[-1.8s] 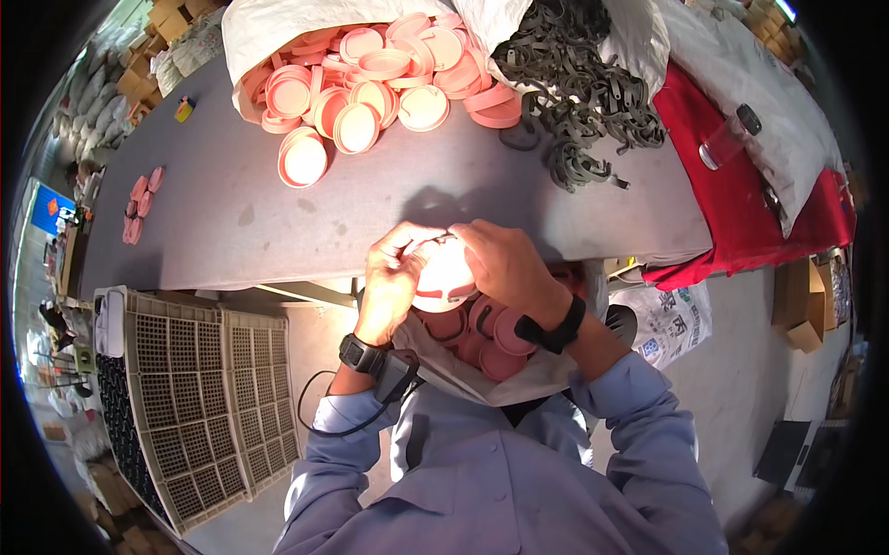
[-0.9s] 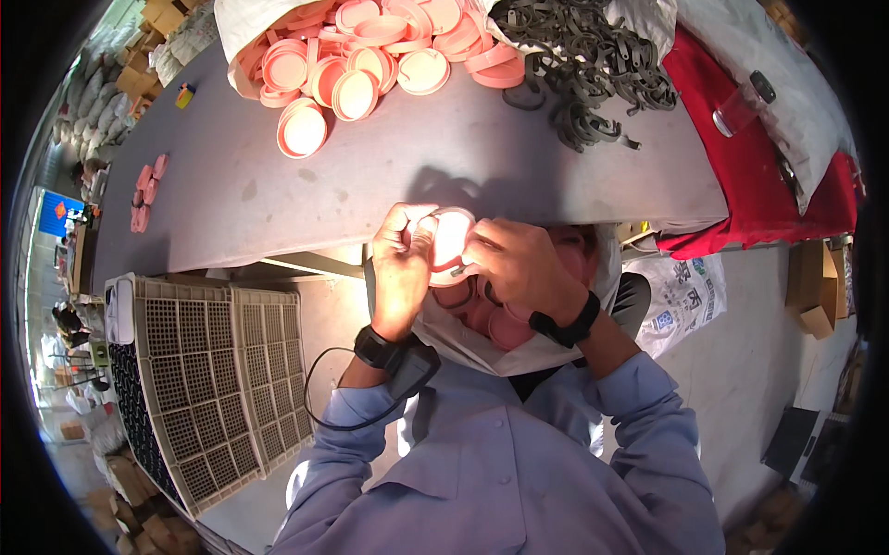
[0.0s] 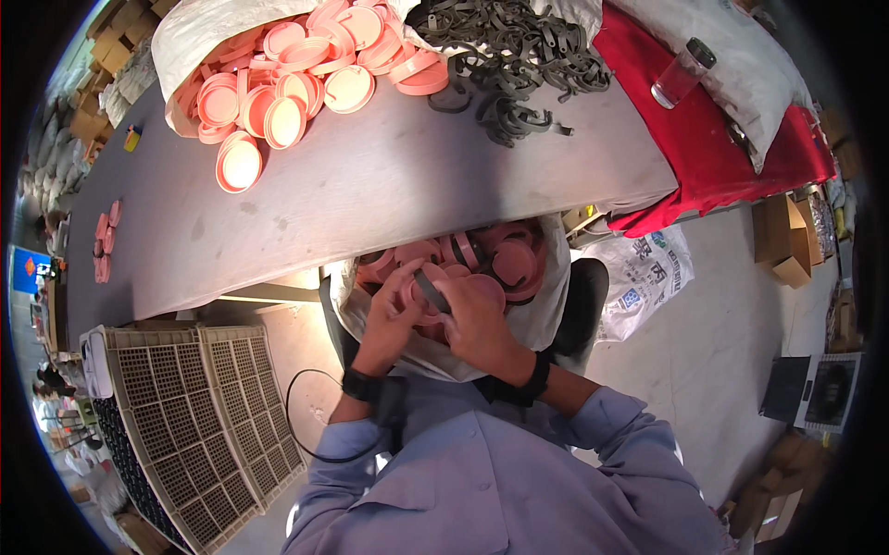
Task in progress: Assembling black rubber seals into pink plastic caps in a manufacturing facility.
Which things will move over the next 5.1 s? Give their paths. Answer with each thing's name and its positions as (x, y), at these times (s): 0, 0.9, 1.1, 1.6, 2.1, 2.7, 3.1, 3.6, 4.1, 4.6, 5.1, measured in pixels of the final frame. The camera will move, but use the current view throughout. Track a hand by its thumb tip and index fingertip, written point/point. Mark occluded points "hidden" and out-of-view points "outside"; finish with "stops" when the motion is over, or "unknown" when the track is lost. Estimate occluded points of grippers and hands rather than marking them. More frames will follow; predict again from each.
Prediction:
pink plastic cap: (426, 294) (445, 287) (445, 287) (445, 287) (445, 287) (445, 287) hidden hidden hidden hidden hidden
pink plastic cap: (239, 164) (232, 158) (248, 167) (380, 212) (387, 242) (380, 248) (381, 240) (388, 253) (395, 265) (395, 273) (401, 287)
black rubber seal strip: hidden hidden (521, 122) (435, 175) (403, 190) (406, 202) (394, 263) (401, 284) (406, 291) (410, 296) (408, 254)
left hand: (420, 304)/(417, 264) (253, 171)/(234, 157) (246, 163)/(237, 161) (379, 214)/(367, 186) (384, 221)/(378, 191) (373, 223)/(376, 203) (368, 213)/(381, 200) (377, 221)/(388, 209) (377, 241)/(386, 230) (374, 247)/(382, 238) (376, 270)/(379, 262)
right hand: (440, 317)/(438, 292) (492, 140)/(501, 122) (504, 125)/(512, 118) (429, 196)/(429, 161) (417, 224)/(420, 221) (421, 229)/(427, 229) (410, 258)/(409, 243) (422, 283)/(422, 273) (416, 294)/(422, 283) (414, 301)/(423, 288) (425, 304)/(430, 294)

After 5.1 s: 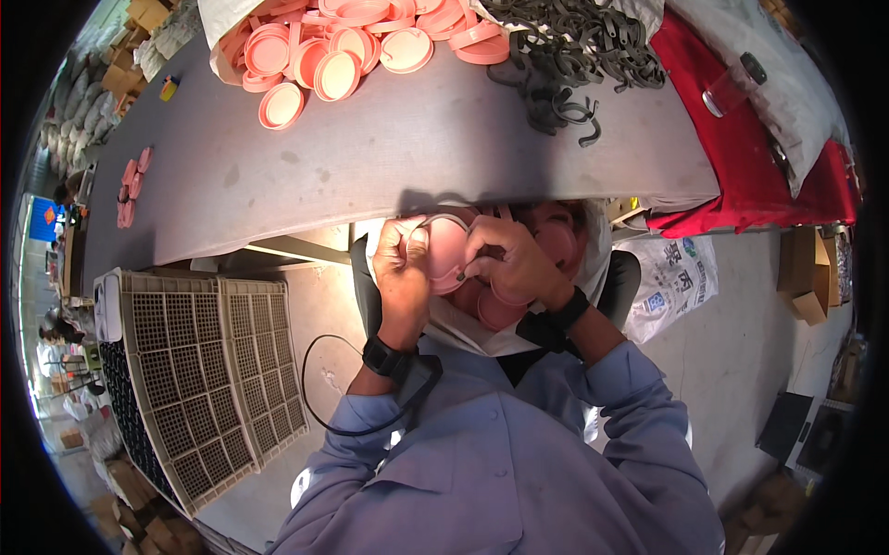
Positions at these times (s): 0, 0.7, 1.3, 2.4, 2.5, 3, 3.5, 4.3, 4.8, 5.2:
pink plastic cap: (442, 253) (439, 256) (436, 275) (474, 260) (474, 260) (474, 260) (474, 260) hidden hidden hidden
black rubber seal strip: (454, 219) (453, 220) (448, 247) (453, 264) (453, 264) (453, 264) hidden hidden hidden hidden
pink plastic cap: (336, 75) (336, 75) (336, 75) (336, 75) (334, 75) (341, 106) (449, 213) (438, 222) (434, 213) (438, 211)
black rubber seal strip: hidden hidden hidden hidden hidden (596, 108) (464, 234) (458, 237) (454, 171) (450, 240)
left hand: (420, 231)/(424, 224) (423, 235)/(426, 226) (441, 261)/(432, 246) (371, 112)/(338, 80) (365, 97)/(329, 68) (326, 110)/(329, 106) (451, 210)/(437, 157) (438, 191)/(438, 175) (431, 178)/(432, 171) (436, 178)/(439, 172)
right hand: (467, 272)/(473, 262) (462, 276)/(469, 262) (462, 299)/(461, 277) (567, 133)/(567, 108) (557, 132)/(558, 108) (586, 104)/(594, 92) (466, 179)/(452, 159) (467, 196)/(458, 171) (468, 222)/(459, 211) (478, 234)/(467, 226)

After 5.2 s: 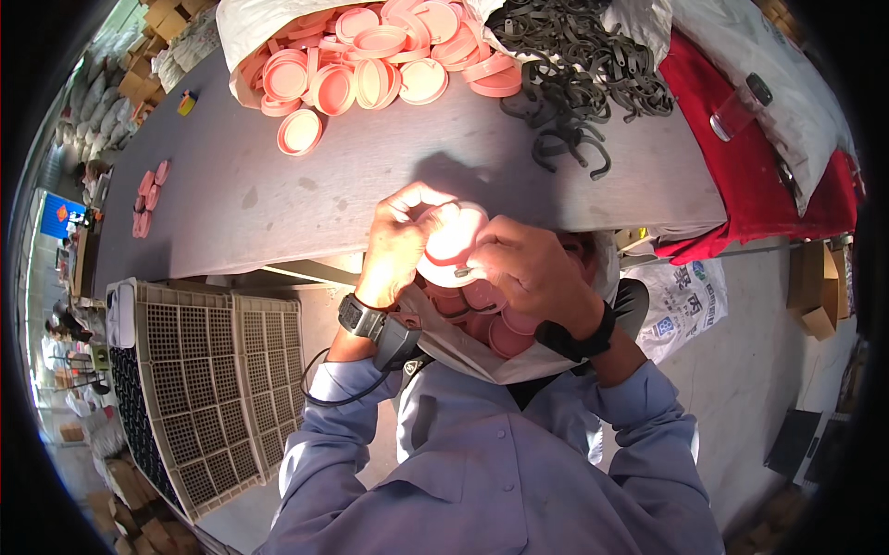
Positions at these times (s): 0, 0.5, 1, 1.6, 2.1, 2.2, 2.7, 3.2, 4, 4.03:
pink plastic cap: (453, 244) (455, 265) (466, 294) (496, 277) (496, 277) (496, 277) hidden hidden hidden hidden
black rubber seal strip: (464, 271) (468, 231) (459, 304) (494, 272) (494, 272) (494, 272) (494, 272) (494, 272) hidden hidden
pink plastic cap: (299, 132) (299, 132) (299, 132) (299, 132) (305, 128) (300, 127) (424, 226) (459, 218) (452, 273) (450, 276)
black rubber seal strip: hidden hidden hidden hidden hidden (643, 116) (431, 200) (517, 185) (466, 295) (465, 297)
left hand: (452, 212)/(454, 206) (442, 238)/(443, 234) (467, 297)/(464, 267) (413, 215)/(416, 212) (325, 143)/(302, 117) (312, 138)/(300, 124) (424, 246)/(420, 196) (449, 222)/(435, 188) (450, 244)/(458, 227) (450, 243)/(458, 227)
right hand: (490, 268)/(481, 261) (480, 287)/(486, 274) (475, 326)/(473, 291) (609, 167)/(612, 143) (635, 147)/(633, 114) (647, 140)/(645, 110) (458, 198)/(444, 182) (518, 187)/(515, 179) (483, 250)/(473, 229) (483, 252)/(474, 230)

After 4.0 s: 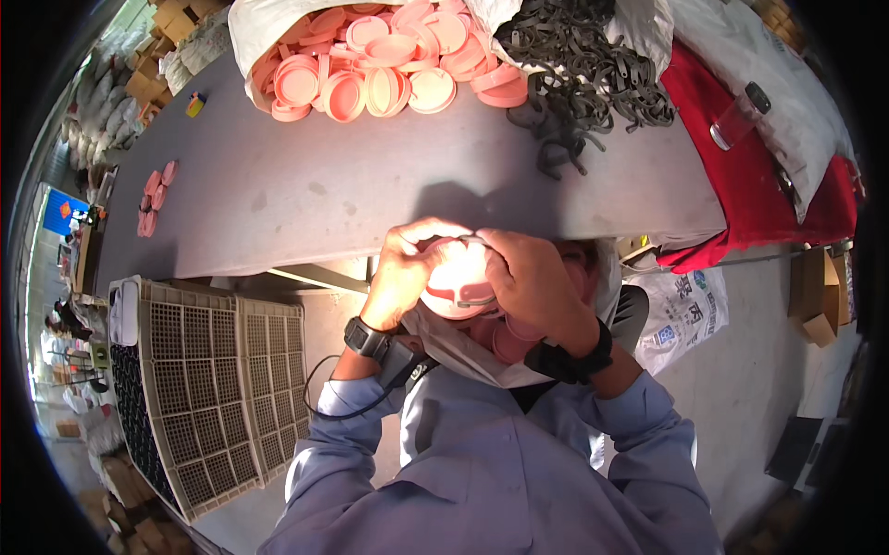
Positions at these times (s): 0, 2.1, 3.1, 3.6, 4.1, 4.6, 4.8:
pink plastic cap: (457, 277) (486, 288) (486, 288) (486, 288) (486, 288) hidden hidden
pink plastic cap: (385, 92) (385, 92) (385, 152) (388, 172) (446, 230) (455, 258) (455, 266)
black rubber seal strip: hidden hidden (560, 153) (490, 205) (464, 262) (469, 277) (470, 282)
left hand: (458, 245)/(466, 230) (454, 251)/(447, 237) (382, 139)/(370, 122) (402, 192)/(355, 167) (442, 232)/(443, 183) (457, 247)/(448, 222) (456, 247)/(452, 227)
right hand: (490, 254)/(481, 233) (556, 197)/(557, 166) (550, 154)/(552, 142) (495, 208)/(491, 199) (472, 221)/(460, 195) (476, 240)/(466, 212) (471, 248)/(472, 225)

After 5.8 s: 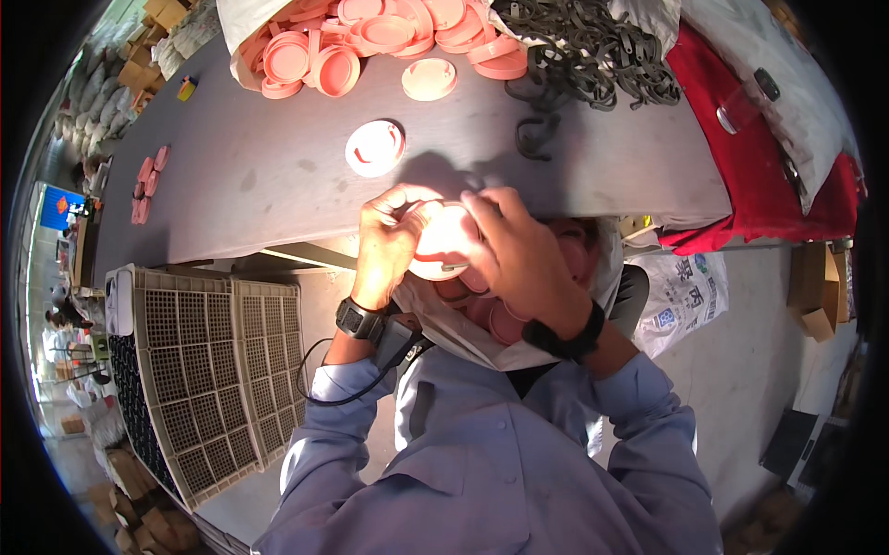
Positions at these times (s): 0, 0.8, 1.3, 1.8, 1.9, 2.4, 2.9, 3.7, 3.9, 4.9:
pink plastic cap: (442, 240) (441, 265) (443, 271) (474, 273) (478, 273) (481, 266) (481, 266) (481, 266) hidden hidden
black rubber seal strip: (454, 264) (448, 246) (444, 236) (460, 286) (469, 271) (465, 282) (465, 282) (465, 282) hidden hidden
pink plastic cap: (375, 147) (375, 147) (375, 147) (375, 147) (375, 147) (375, 147) (412, 140) (451, 216) (447, 222) (446, 255)
black rubber seal strip: hidden hidden hidden hidden hidden hidden (489, 165) (474, 183) (465, 188) (457, 278)
left hand: (437, 216)/(445, 209) (427, 237)/(434, 230) (429, 254)/(425, 241) (461, 273)/(470, 245) (461, 286)/(466, 233) (398, 177)/(382, 172) (410, 150)/(393, 115) (449, 195)/(450, 181) (443, 192)/(448, 184) (436, 233)/(432, 220)
right hand: (474, 250)/(466, 224) (465, 291)/(468, 287) (468, 293)/(466, 256) (483, 315)/(480, 281) (485, 312)/(480, 274) (528, 177)/(535, 152) (505, 176)/(503, 148) (483, 217)/(489, 177) (475, 231)/(480, 192) (474, 275)/(477, 252)

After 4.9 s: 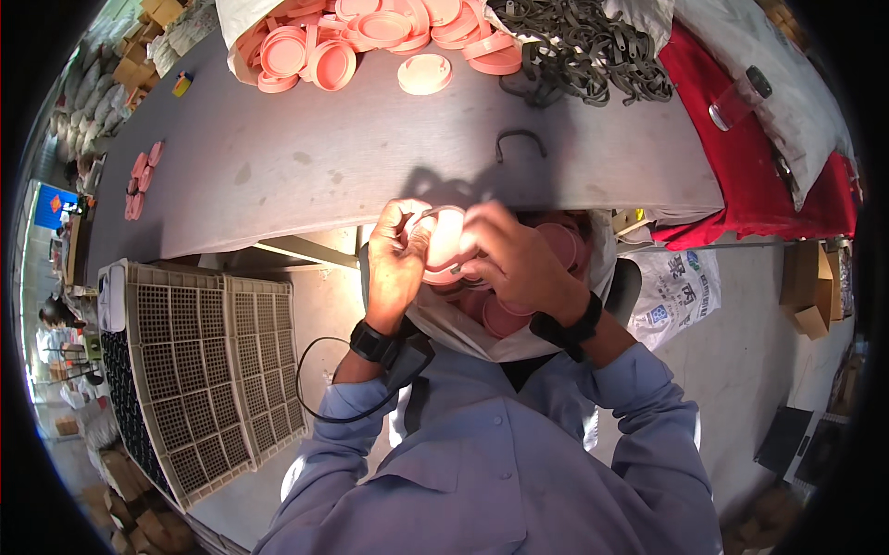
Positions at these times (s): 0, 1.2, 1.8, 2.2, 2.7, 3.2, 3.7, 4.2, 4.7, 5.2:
pink plastic cap: (440, 244) (478, 254) (478, 254) (478, 254) hidden hidden hidden hidden hidden hidden
pink plastic cap: (424, 74) (424, 74) (411, 101) (441, 196) (440, 211) (431, 199) (437, 238) (469, 279) (504, 265) (476, 254)
black rubber seal strip: (521, 133) (502, 144) (503, 138) (463, 154) (454, 178) (437, 228) (434, 201) (487, 261) (485, 253) (453, 262)
left hand: (431, 222)/(427, 209) (416, 101)/(393, 99) (427, 100)/(404, 87) (443, 181)/(451, 156) (432, 178)/(451, 164) (414, 167)/(431, 156) (428, 224)/(419, 204) (467, 270)/(469, 251) (484, 281)/(489, 229) (397, 140)/(388, 126)
right hand: (469, 263)/(471, 240) (520, 152)/(512, 121) (517, 147)/(512, 130) (489, 167)/(472, 141) (477, 206)/(468, 171) (454, 230)/(451, 217) (469, 240)/(470, 200) (495, 288)/(497, 263) (491, 311)/(492, 268) (541, 251)/(531, 220)

